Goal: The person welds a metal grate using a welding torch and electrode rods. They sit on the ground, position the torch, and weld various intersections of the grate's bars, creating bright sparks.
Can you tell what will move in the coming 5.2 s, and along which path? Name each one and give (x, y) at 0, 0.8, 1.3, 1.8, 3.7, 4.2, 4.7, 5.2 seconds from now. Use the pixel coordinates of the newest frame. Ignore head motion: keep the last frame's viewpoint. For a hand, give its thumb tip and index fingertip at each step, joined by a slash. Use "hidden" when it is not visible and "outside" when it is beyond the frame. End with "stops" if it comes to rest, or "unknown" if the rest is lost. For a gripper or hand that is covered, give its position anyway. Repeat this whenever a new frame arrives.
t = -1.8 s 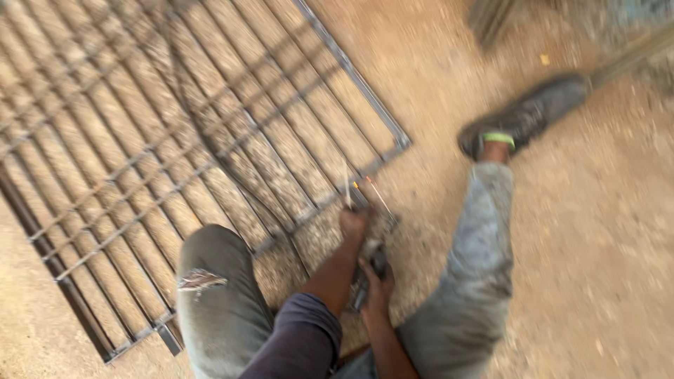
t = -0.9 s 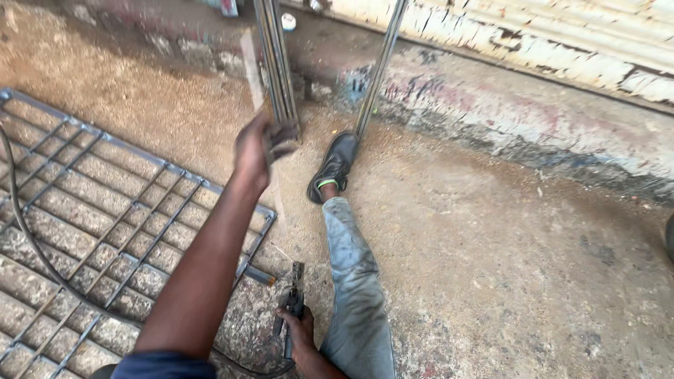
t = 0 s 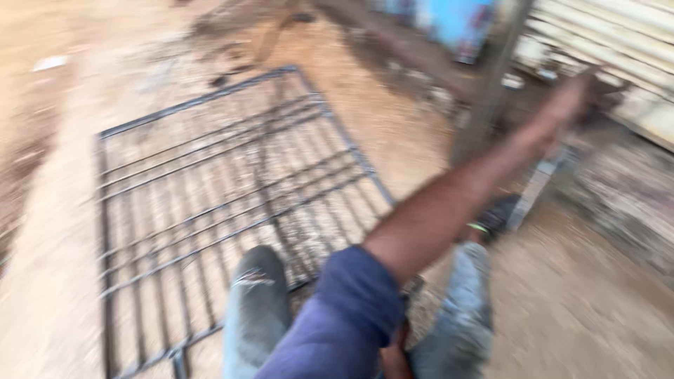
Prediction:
black welding torch (electrode holder): (411, 295) (412, 281) (410, 281) (408, 283) (397, 291) (390, 287) (395, 298) (387, 298)
thin pale electrode rod: (558, 147) (547, 126) (539, 126) (534, 125) hidden (175, 89) (358, 197) (340, 229)
left hand: (608, 51)/(625, 50) (587, 59)/(577, 98) (575, 60)/(568, 101) (560, 71)/(556, 107) unknown
right hand: (385, 295)/(385, 295) (388, 289)/(389, 292) (387, 290)/(388, 292) (388, 292)/(389, 294) (396, 281)/(394, 284) (388, 280)/(388, 282) (397, 285)/(391, 291) (383, 290)/(385, 291)

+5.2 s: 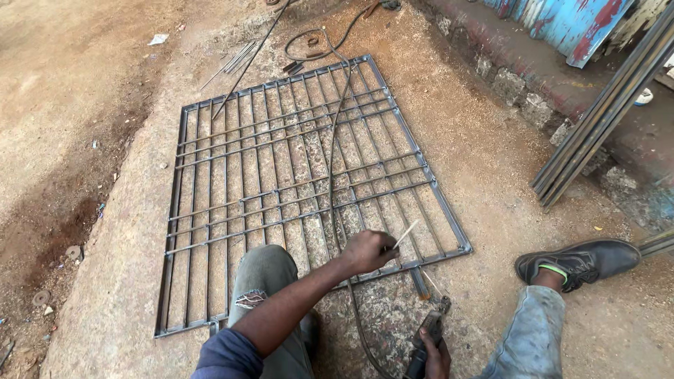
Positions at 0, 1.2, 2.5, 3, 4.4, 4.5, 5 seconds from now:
thin pale electrode rod: (386, 254) (385, 258) (385, 262) (385, 260) (369, 269) (368, 269) (374, 264)
left hand: (398, 252)/(394, 251) (392, 257)/(385, 260) (392, 260)/(385, 262) (391, 260)/(384, 263) (387, 265)/(381, 264) (387, 265)/(383, 264) (385, 264)/(378, 267)

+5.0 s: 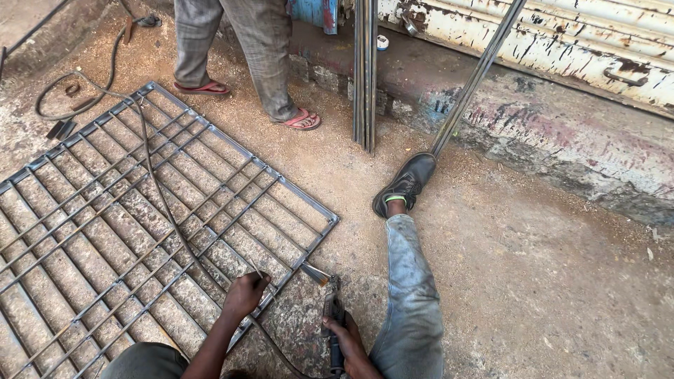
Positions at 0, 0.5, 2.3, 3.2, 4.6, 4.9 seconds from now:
black welding torch (electrode holder): (334, 319) (334, 319) (209, 306) (144, 292) (150, 316) (160, 309)
thin pale electrode rod: (259, 284) (263, 283) (190, 348) (144, 328) (130, 356) (138, 347)
long steel bar: hidden hidden hidden (264, 178) (209, 318) (211, 317)
left hand: (269, 278)/(265, 284) (270, 274)/(267, 278) (203, 333)/(199, 321) (165, 323)/(142, 326) (169, 338)/(148, 338) (174, 330)/(152, 332)

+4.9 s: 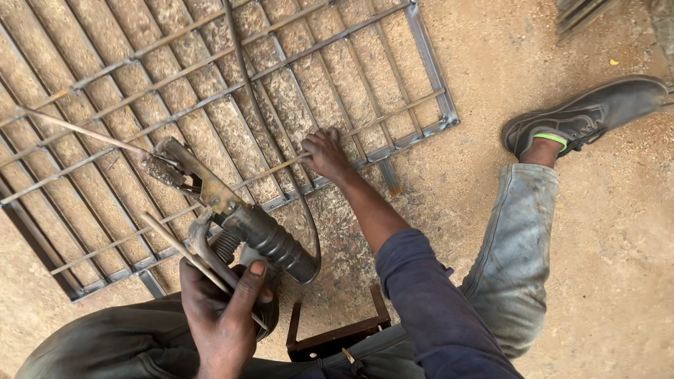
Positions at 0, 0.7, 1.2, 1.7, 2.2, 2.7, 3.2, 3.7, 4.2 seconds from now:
black welding torch (electrode holder): (235, 216) (285, 221) (311, 217) (331, 219) (343, 231) (385, 227) (425, 262) (400, 255) (396, 246)
thin pale electrode rod: (204, 270) (245, 271) (271, 252) (291, 243) (305, 247) (367, 227) (393, 236) (327, 187) (285, 180)
long steel bar: (261, 175) (293, 151) (474, 10) outside outside hidden hidden hidden hidden
left hand: (256, 266)/(220, 244) (291, 273)/(259, 262) (307, 257)/(280, 248) (326, 260)/(299, 244) (335, 265)/(309, 252) (379, 261)/(358, 244) (412, 250)/(403, 229) (378, 182)/(379, 177) (339, 182)/(355, 176)
right hand: (293, 161)/(298, 146) (315, 157)/(328, 147) (475, 59)/(466, 67) outside outside (413, 226)/(388, 195) (418, 271)/(430, 239) (393, 260)/(401, 244) (388, 250)/(393, 238)

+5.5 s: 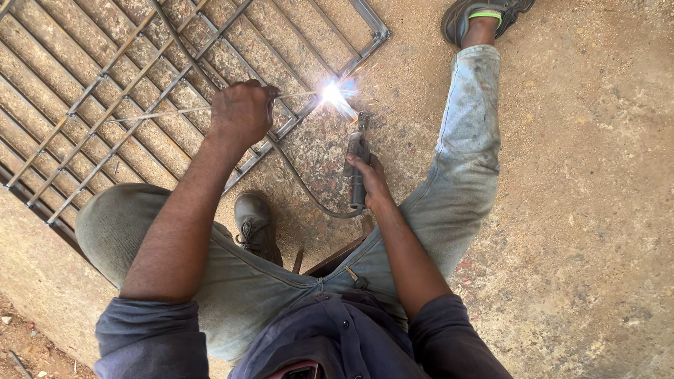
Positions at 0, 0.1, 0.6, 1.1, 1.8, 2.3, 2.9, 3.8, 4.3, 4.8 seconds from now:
left hand: (268, 100)/(274, 99) (268, 98)/(274, 97) (265, 101)/(269, 99) (258, 108)/(274, 102) (259, 110)/(273, 105) (258, 106)/(255, 108) (261, 107)/(268, 104) (261, 110)/(275, 104) stops
right hand: (350, 158)/(357, 154) (349, 158)/(357, 154) (347, 159)/(358, 151) (345, 163)/(360, 151) (345, 163)/(359, 153) (344, 161)/(358, 152) (345, 161)/(356, 152) (342, 160)/(362, 147) (339, 159)/(358, 147) (333, 163)/(350, 153)

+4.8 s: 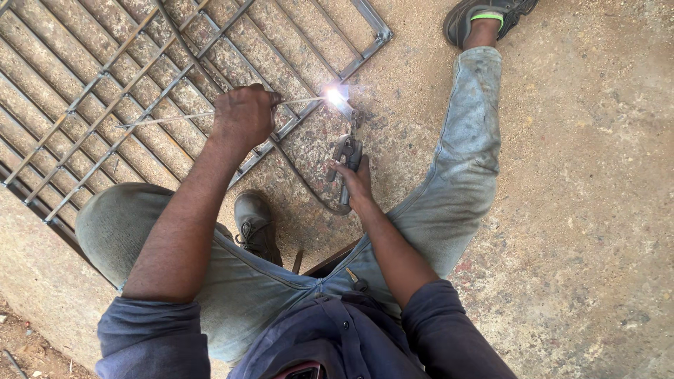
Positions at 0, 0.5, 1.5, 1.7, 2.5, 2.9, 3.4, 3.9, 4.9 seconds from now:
black welding torch (electrode holder): (349, 166) (331, 162) (329, 166) (329, 165) stops
thin pale electrode rod: (223, 112) (219, 116) (218, 118) (218, 117) (217, 120) (217, 121) (217, 122) (218, 121) (222, 239)
left hand: (267, 112)/(273, 107) (265, 112)/(273, 107) (263, 116)/(273, 111) (262, 117)/(274, 110) (251, 118)/(252, 118) (253, 119)/(254, 120) (254, 122)/(258, 120) (259, 118)/(265, 117) (263, 289)/(272, 229)
right hand: (332, 164)/(350, 153) (329, 156)/(327, 156) (329, 160)/(327, 160) (328, 159)/(326, 160) (329, 153)/(323, 155) stops

